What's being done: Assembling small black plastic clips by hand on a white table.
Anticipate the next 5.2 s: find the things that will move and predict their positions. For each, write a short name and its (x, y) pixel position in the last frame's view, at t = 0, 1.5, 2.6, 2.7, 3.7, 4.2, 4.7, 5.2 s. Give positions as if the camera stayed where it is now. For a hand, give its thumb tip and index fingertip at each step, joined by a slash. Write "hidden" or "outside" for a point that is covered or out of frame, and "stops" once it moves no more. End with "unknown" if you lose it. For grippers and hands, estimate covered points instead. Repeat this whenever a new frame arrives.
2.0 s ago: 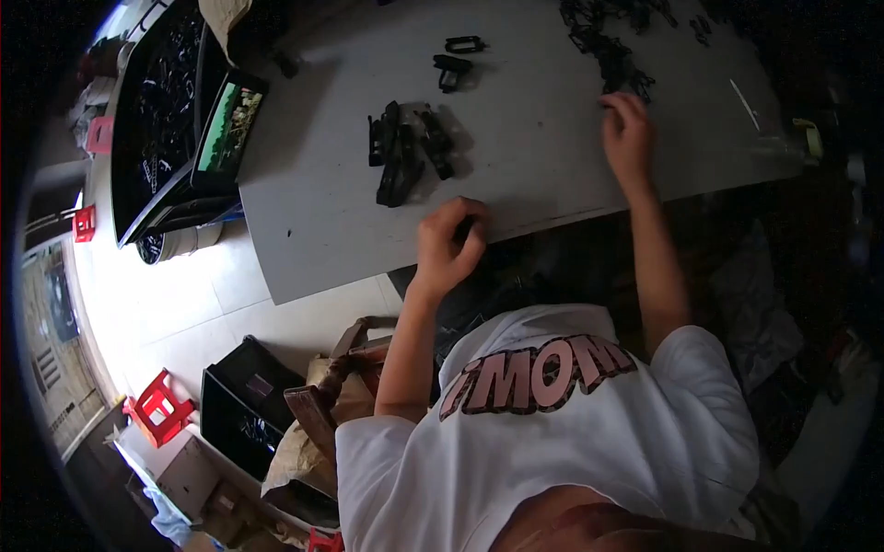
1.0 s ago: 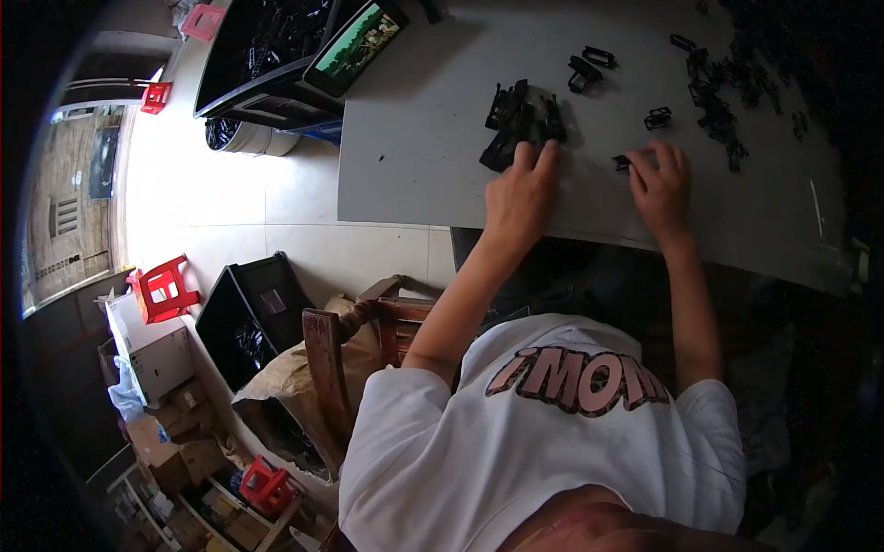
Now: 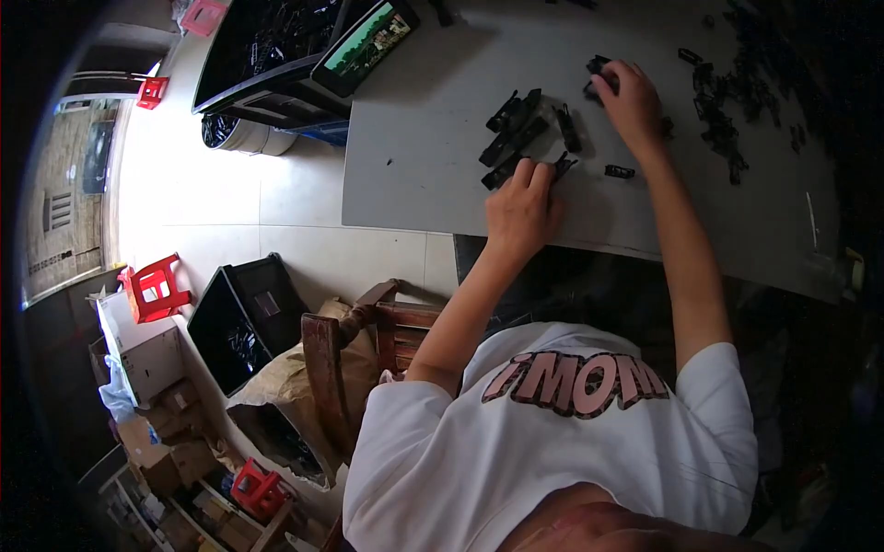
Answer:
long black clip body: (557, 170) (567, 207) (564, 214) (564, 215) (569, 203) (569, 205) (564, 202) (551, 210)
small black clip insert: (619, 171) (619, 171) (607, 193) (607, 194) (610, 192) (605, 204) hidden hidden
short black clip lever: (602, 75) (640, 173) (665, 187) (665, 187) (632, 194) (615, 202) hidden hidden
short black clip lever: (593, 90) (653, 137) stops
left hand: (552, 194)/(549, 176) (550, 181)/(555, 185) (553, 193)/(553, 193) (553, 194)/(553, 193) (561, 207)/(558, 192) (566, 220)/(568, 194) (568, 209)/(569, 189) (549, 185)/(553, 182)
right hand: (594, 78)/(606, 73) (640, 185)/(641, 161) (613, 210)/(627, 193) (620, 208)/(636, 191) (628, 202)/(636, 181) (608, 211)/(614, 190) (585, 224)/(587, 198) (651, 173)/(652, 167)

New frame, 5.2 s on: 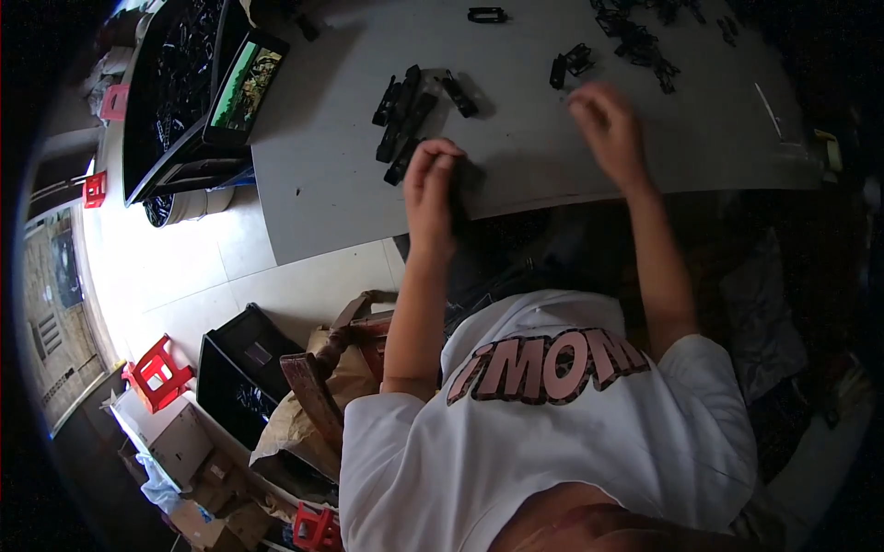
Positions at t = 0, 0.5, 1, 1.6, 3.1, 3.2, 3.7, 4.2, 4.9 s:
long black clip body: (459, 94) (454, 88) (486, 151) (489, 166) (499, 182) (515, 190) (543, 228) hidden hidden
long black clip body: (401, 163) (401, 163) (401, 163) (401, 163) (401, 163) (401, 163) (401, 163) (399, 164) (480, 177)
small black clip insert: (579, 59) (576, 105) (553, 130) (553, 130) hidden hidden hidden hidden hidden
short black clip lever: (558, 72) (558, 72) (558, 74) (584, 71) (529, 187) (552, 196) hidden hidden hidden
short black clip lever: (486, 15) (486, 15) (486, 15) (486, 15) (486, 15) (486, 15) (486, 15) (486, 15) (528, 23)
left hand: (455, 159)/(459, 155) (456, 132)/(469, 102) (486, 163)/(484, 137) (486, 179)/(481, 152) (506, 186)/(505, 158) (513, 195)/(515, 168) (536, 237)/(547, 214) (400, 175)/(391, 155) (466, 163)/(469, 155)
right hand: (570, 110)/(570, 103) (574, 108)/(575, 97) (567, 77)/(561, 61) (575, 66)/(588, 53) (524, 195)/(522, 168) (538, 209)/(542, 185) (562, 245)/(566, 233) (581, 120)/(577, 95) (520, 37)/(518, 15)

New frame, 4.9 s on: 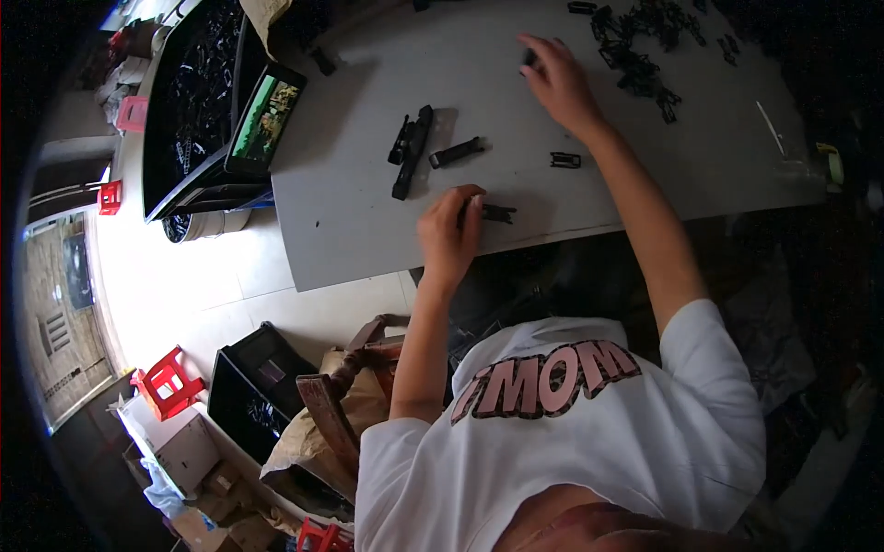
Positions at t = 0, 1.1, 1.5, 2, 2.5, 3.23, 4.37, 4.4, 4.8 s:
long black clip body: (488, 213) (491, 188) (495, 186) (509, 189) (499, 197) (514, 217) hidden hidden hidden
long black clip body: (456, 152) (456, 152) (456, 152) (456, 152) (456, 152) (456, 152) (486, 133) (472, 141) (449, 151)
short black clip lever: (530, 58) (523, 180) (523, 195) (530, 198) (521, 205) hidden hidden hidden hidden
small black clip insert: (565, 160) (520, 192) hidden hidden hidden hidden hidden hidden hidden
short black clip lever: hidden hidden hidden hidden hidden hidden (600, 12) (579, 14) (521, 81)
left hand: (474, 198)/(477, 191) (488, 170)/(478, 177) (487, 162)/(481, 173) (505, 181)/(497, 177) (502, 199)/(494, 173) (505, 221)/(514, 201) (468, 164)/(463, 148) (468, 165)/(462, 148) (467, 163)/(455, 141)
right hand: (524, 71)/(521, 48) (525, 189)/(521, 165) (522, 200)/(515, 173) (531, 204)/(519, 177) (525, 208)/(515, 179) (527, 229)/(531, 226) (580, 16)/(578, 6) (570, 17)/(565, 8) (535, 78)/(512, 65)

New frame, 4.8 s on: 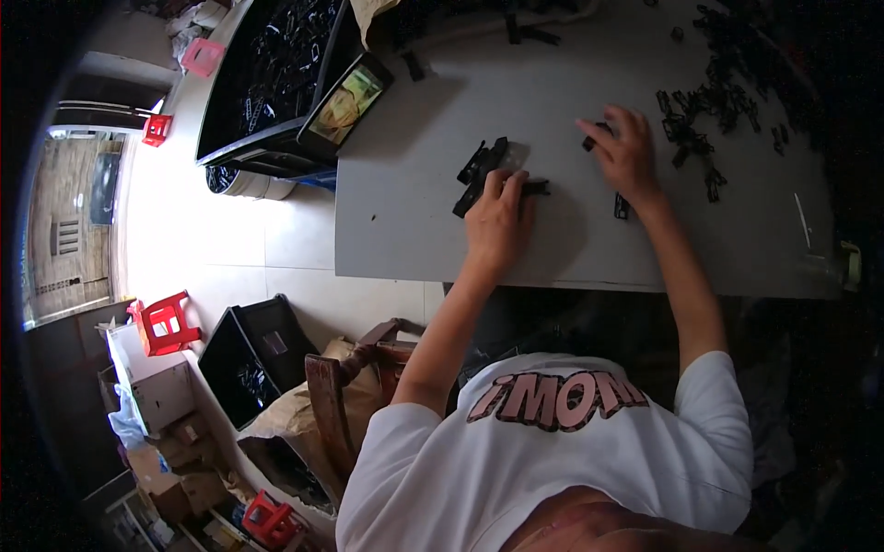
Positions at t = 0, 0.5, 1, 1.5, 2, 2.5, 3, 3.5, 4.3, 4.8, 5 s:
long black clip body: (526, 188) (535, 199) (554, 229) (556, 233) (551, 233) (553, 233) (538, 251) (461, 232) (459, 237) (444, 232) hidden
small black clip insert: (622, 206) (622, 206) (610, 208) (607, 223) hidden hidden hidden hidden hidden hidden hidden
short black clip lever: hidden (646, 208) (634, 215) (621, 222) (586, 232) (581, 242) hidden hidden hidden hidden hidden
short black clip lever: (594, 137) (612, 146) (612, 146) (612, 146) (612, 146) (612, 146) (610, 142) (630, 182) (641, 181) (640, 184) (619, 203)
left hand: (529, 200)/(524, 177) (533, 209)/(528, 191) (545, 235)/(545, 215) (546, 241)/(549, 220) (549, 242)/(552, 218) (554, 236)/(554, 213) (547, 236)/(546, 233) (470, 230)/(475, 214) (463, 231)/(473, 217) (457, 218)/(452, 203) (460, 208)/(447, 191)
right hand: (607, 137)/(589, 119) (659, 230)/(653, 198) (609, 215)/(614, 194) (615, 226)/(624, 205) (587, 239)/(588, 216) (567, 244)/(571, 225) (603, 145)/(615, 128) (645, 179)/(653, 174) (605, 214)/(613, 208) (641, 190)/(648, 173) (616, 207)/(630, 199)

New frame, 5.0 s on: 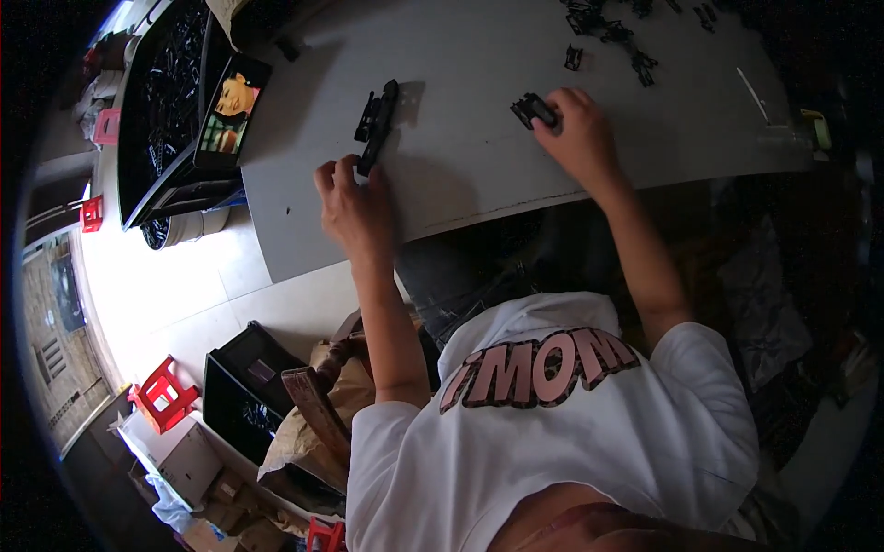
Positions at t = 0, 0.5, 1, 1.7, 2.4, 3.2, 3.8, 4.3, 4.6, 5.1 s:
long black clip body: (367, 157) (437, 157) (440, 159) (493, 205) hidden hidden hidden hidden hidden hidden
long black clip body: (387, 101) (387, 101) (387, 101) (387, 101) (387, 101) (387, 101) (387, 101) (387, 101) (404, 98) (434, 95)
short black clip lever: (541, 110) (530, 111) (489, 150) (528, 200) hidden hidden hidden hidden hidden hidden
small black clip insert: (573, 58) (573, 58) (573, 58) (573, 58) (540, 79) (542, 108) stops
short black clip lever: hidden hidden hidden hidden hidden hidden hidden outside (490, 35) (500, 39)
left hand: (371, 170)/(352, 158) (434, 168)/(422, 149) (445, 170)/(441, 146) (499, 210)/(494, 192) (454, 196)/(460, 186) (427, 95)/(417, 66) (435, 108)/(427, 73) (437, 101)/(430, 65) (432, 99)/(430, 70) (444, 102)/(426, 78)
right hand: (540, 117)/(553, 104) (528, 118)/(540, 104) (492, 159)/(487, 137) (521, 218)/(536, 204) (544, 73)/(546, 65) outside outside (427, 34)/(406, 16) (486, 80)/(466, 67) (494, 47)/(517, 38)

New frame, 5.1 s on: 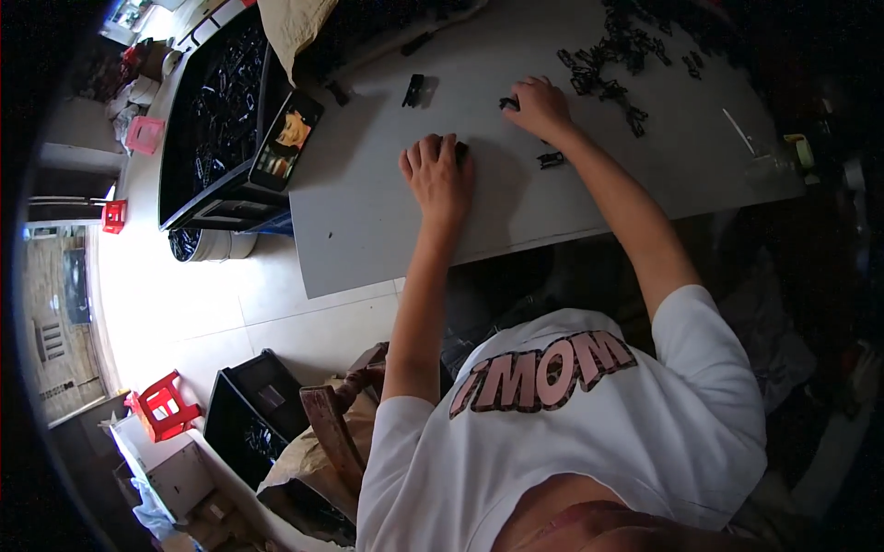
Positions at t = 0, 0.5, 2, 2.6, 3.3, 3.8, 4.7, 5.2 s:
long black clip body: (457, 150) (478, 178) (514, 208) (528, 215) hidden hidden hidden hidden
long black clip body: (423, 153) (423, 153) (423, 153) (423, 153) (420, 155) (464, 180) (474, 195) (476, 200)
short black clip lever: (511, 102) (544, 130) (544, 130) (544, 130) (544, 130) (544, 130) (537, 191) (503, 204)
small black clip insert: hidden hidden hidden hidden (641, 137) (539, 190) (527, 193) hidden
left hand: (466, 156)/(452, 135) (492, 181)/(478, 165) (515, 213)/(519, 196) (513, 212)/(523, 201) (409, 175)/(393, 152) (456, 192)/(447, 179) (470, 185)/(463, 188) (484, 191)/(478, 188)
right hand: (506, 109)/(525, 100) (560, 163)/(554, 146) (529, 214)/(534, 210) (532, 229)/(535, 229) (642, 128)/(652, 123) (551, 186)/(545, 177) (537, 201)/(540, 183) (505, 212)/(503, 192)

